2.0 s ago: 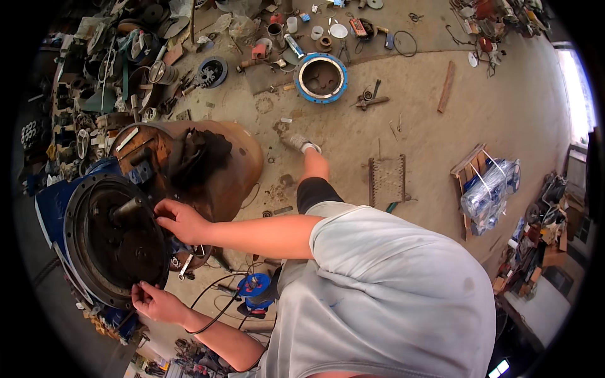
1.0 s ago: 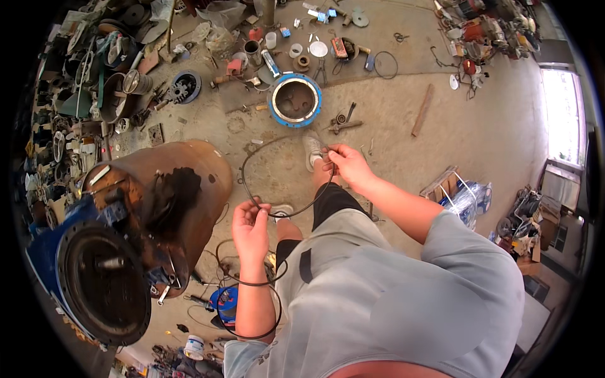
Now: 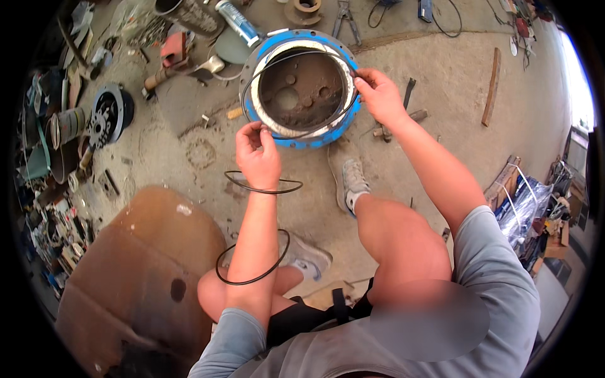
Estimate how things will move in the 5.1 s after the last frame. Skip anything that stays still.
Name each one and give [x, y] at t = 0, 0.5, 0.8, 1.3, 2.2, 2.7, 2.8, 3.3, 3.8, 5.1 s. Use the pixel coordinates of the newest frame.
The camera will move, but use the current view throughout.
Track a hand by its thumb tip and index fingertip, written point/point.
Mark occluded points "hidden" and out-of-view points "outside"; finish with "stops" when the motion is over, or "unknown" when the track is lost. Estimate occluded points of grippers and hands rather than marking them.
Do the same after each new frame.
pair of black rubber O-rings: [258, 222] [255, 159] [263, 164] stops
left hand: [264, 127]/[259, 121] [269, 100]/[256, 91] [269, 110]/[258, 101] [265, 110]/[255, 99] [266, 111]/[253, 98] [265, 114]/[254, 99] [264, 114]/[255, 99] [265, 119]/[263, 102] [271, 121]/[271, 114] [273, 118]/[271, 114]
right hand: [355, 79]/[352, 73] [347, 76]/[346, 72] [343, 82]/[345, 78] [342, 84]/[345, 78] [340, 85]/[346, 78] [342, 100]/[340, 92] [341, 104]/[339, 96] [322, 119]/[320, 111] [307, 131]/[307, 126] [306, 126]/[306, 123]

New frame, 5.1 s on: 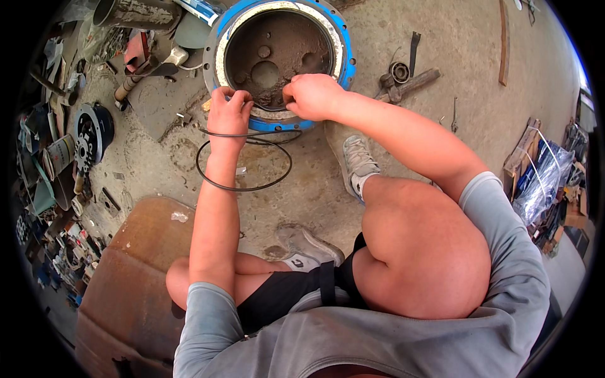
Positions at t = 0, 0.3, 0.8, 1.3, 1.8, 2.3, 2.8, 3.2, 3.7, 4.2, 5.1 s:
pair of black rubber O-rings: [246, 156] [244, 153] [242, 156] [235, 158] [235, 159] [229, 153] [231, 149] stops
left hand: [251, 103]/[247, 98] [251, 102]/[245, 97] [244, 105]/[245, 97] [233, 111]/[241, 98] [232, 116]/[242, 99] [235, 108]/[244, 85] [229, 101]/[230, 73] [230, 99]/[233, 71] [233, 99]/[234, 73] [231, 102]/[235, 75] [235, 103]/[238, 78]
right hand: [293, 106]/[293, 102] [279, 108]/[280, 102] [276, 110]/[281, 105] [277, 106]/[275, 104] [275, 108]/[274, 105] [278, 105]/[272, 104] [299, 98]/[291, 93] [326, 66]/[324, 43] [328, 78]/[322, 56] [318, 51]/[306, 29] [311, 39]/[301, 23]

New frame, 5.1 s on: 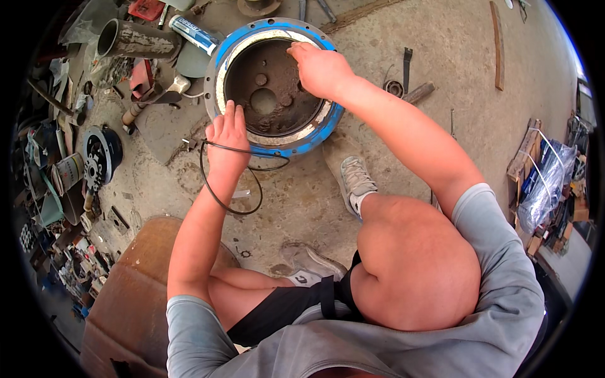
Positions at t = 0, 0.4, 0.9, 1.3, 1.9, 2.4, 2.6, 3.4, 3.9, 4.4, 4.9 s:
black rubber O-ring: [274, 88] [274, 88] [276, 87] [275, 88] [273, 88] [276, 89] [268, 90] [276, 371] [158, 309] [174, 306] [160, 289]
pair of black rubber O-rings: [235, 173] [235, 175] [248, 165] [243, 176] [240, 276] [226, 284] [226, 290] [186, 243] [144, 259] [143, 299] [169, 304]
left hand: [237, 130]/[238, 106] [250, 145]/[258, 126] [255, 139]/[260, 121] [254, 161]/[254, 133] [238, 285]/[237, 260] [247, 299]/[258, 277] [244, 301]/[259, 281] [153, 230]/[162, 201] [114, 256]/[123, 228] [105, 299]/[101, 280] [155, 299]/[157, 276]
right hand: [304, 66]/[294, 51] [305, 125]/[303, 120] [310, 124]/[305, 123] [309, 123]/[304, 120] [309, 125]/[303, 120] [317, 121]/[315, 113] [307, 117]/[307, 107] [204, 371]/[269, 343] [142, 317]/[158, 295] [142, 309]/[149, 288] [160, 319]/[153, 279]

